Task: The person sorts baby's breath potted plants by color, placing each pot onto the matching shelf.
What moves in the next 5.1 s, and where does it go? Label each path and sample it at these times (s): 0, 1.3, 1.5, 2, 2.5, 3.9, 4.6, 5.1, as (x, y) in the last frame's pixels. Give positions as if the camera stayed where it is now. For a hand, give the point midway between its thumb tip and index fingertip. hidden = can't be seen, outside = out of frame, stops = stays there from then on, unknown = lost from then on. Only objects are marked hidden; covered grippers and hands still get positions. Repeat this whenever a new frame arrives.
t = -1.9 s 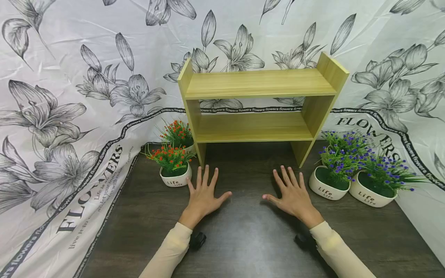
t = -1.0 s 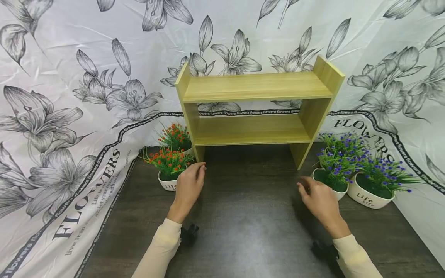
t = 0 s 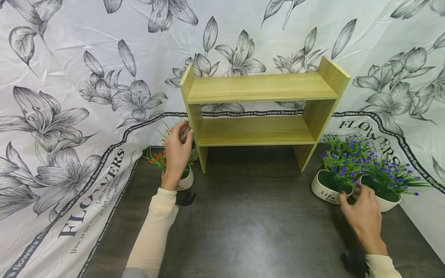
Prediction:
purple flowers in white pot: (334, 179) (331, 179) (329, 174) (311, 156) (294, 140) (240, 126) (219, 125) (214, 125)
right hand: (351, 190) (334, 186) (330, 182) (311, 170) (294, 154) (241, 134) (221, 128) (217, 125)

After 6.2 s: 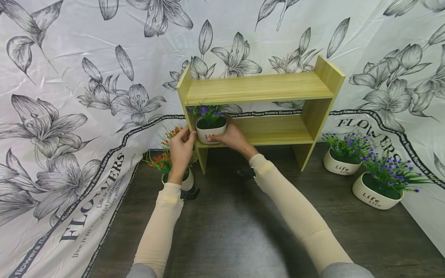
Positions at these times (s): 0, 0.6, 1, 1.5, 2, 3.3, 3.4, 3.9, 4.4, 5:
right hand: (214, 124) (224, 122) (238, 127) (273, 134) (315, 138) (441, 177) (444, 183) (417, 195) unknown

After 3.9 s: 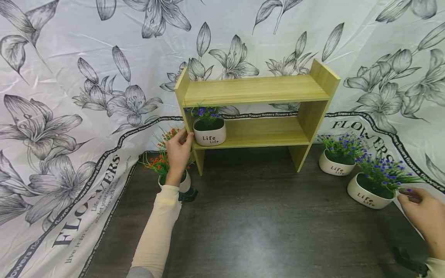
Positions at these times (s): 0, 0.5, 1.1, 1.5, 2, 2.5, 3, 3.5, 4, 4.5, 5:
purple flowers in white pot: (376, 184) (376, 183) (377, 183) (377, 183) (376, 182) (374, 173) (370, 160) (351, 150) (333, 141) (307, 134) (283, 129)

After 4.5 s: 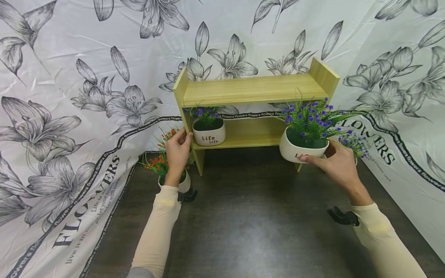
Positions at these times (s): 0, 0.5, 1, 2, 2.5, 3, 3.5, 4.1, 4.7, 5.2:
purple flowers in white pot: (307, 134) (282, 129) (264, 125) (249, 124) (245, 125) stops
right hand: (308, 149) (284, 144) (265, 136) (250, 130) (248, 126) (246, 128) (251, 124) (284, 134) (345, 150) (364, 163)

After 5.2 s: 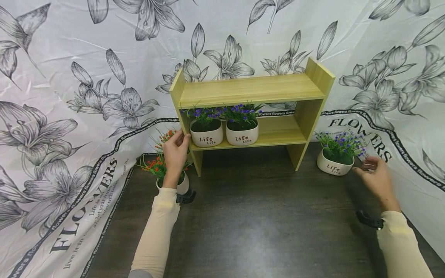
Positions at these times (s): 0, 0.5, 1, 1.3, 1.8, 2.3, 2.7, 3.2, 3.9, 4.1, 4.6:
purple flowers in white pot: (338, 155) (338, 155) (338, 155) (339, 155) (344, 150) (347, 142) (345, 139) (346, 138) (325, 136) (317, 134) (299, 128)
right hand: (361, 162) (343, 159) (341, 161) (342, 161) (344, 160) (348, 155) (347, 152) (349, 153) (330, 150) (322, 146) (306, 135)

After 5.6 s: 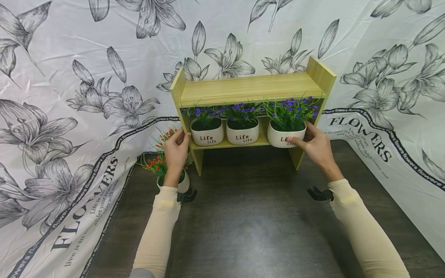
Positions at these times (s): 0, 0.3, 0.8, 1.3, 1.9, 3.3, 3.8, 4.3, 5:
right hand: (293, 127) (291, 125) (289, 124) (288, 121) (295, 123) (307, 133) stops

